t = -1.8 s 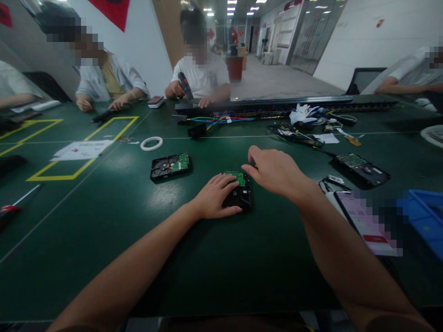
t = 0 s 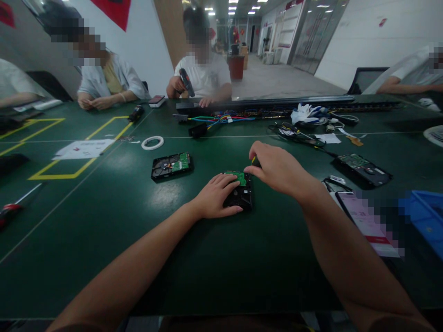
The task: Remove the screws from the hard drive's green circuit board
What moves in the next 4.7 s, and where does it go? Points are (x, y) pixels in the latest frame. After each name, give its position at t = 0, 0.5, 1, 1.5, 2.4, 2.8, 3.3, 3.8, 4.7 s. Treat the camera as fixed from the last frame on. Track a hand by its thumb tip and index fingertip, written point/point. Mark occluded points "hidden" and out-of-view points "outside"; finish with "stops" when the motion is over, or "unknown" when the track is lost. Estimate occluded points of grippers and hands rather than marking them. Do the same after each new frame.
right hand: (248, 168)/(249, 159) (248, 162)/(261, 157) (247, 169)/(251, 162) (253, 167)/(258, 163) (253, 173)/(254, 167) (244, 164)/(256, 162) (252, 167)/(246, 163) (252, 161)/(245, 159) (255, 159)/(243, 161)

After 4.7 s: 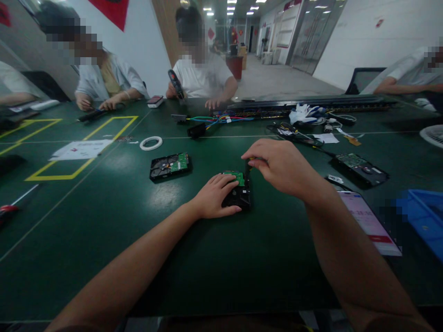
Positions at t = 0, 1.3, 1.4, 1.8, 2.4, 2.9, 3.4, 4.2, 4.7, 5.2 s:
yellow and black screwdriver: (249, 166) (252, 165) (254, 165) (257, 166) (254, 165) (252, 162) (258, 167) (255, 163) (256, 171) (258, 164)
right hand: (254, 158)/(242, 160) (257, 158)/(251, 158) (254, 159)/(254, 157) (246, 158)/(261, 161) (254, 163)/(250, 161) (249, 155)/(254, 158) (250, 167)/(257, 164) (245, 164)/(259, 161) (255, 174)/(253, 167) (248, 168)/(260, 162)

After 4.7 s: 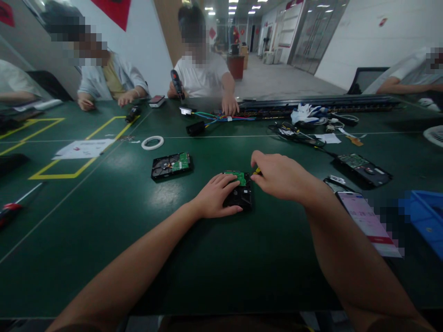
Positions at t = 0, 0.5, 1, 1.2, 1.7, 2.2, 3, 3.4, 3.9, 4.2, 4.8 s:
yellow and black screwdriver: (258, 171) (259, 164) (261, 162) (258, 163) (257, 166) (255, 163) (259, 164) (255, 165) (255, 169) (258, 164) (256, 168)
right hand: (256, 174)/(254, 167) (249, 168)/(261, 162) (252, 163)/(266, 158) (250, 166)/(261, 159) (255, 172)/(255, 167) (250, 166)/(252, 166) (251, 168)/(253, 164) (251, 169)/(253, 166) (257, 171)/(249, 169) (250, 166)/(255, 162) (255, 170)/(246, 165)

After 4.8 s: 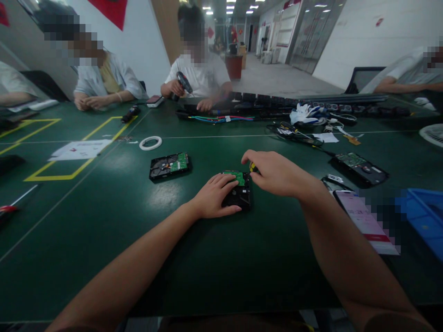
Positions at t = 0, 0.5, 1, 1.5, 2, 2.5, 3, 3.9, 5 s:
right hand: (253, 170)/(244, 164) (254, 172)/(245, 168) (257, 172)/(251, 174) (249, 164)/(254, 161) (248, 163)/(253, 162) (254, 170)/(246, 167) (252, 169)/(247, 166) (245, 170)/(244, 161) (254, 171)/(247, 167)

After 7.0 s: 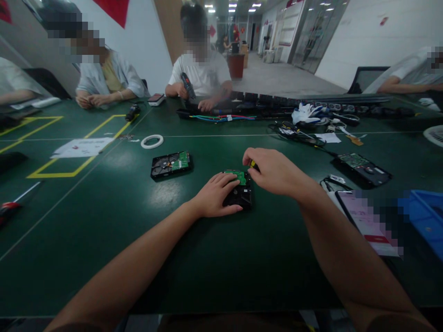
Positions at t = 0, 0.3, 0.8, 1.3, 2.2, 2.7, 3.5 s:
right hand: (254, 169)/(246, 166) (250, 167)/(246, 158) (249, 164)/(249, 161) (254, 171)/(245, 167) (251, 167)/(248, 158) (249, 165)/(248, 158) (249, 162)/(252, 158)

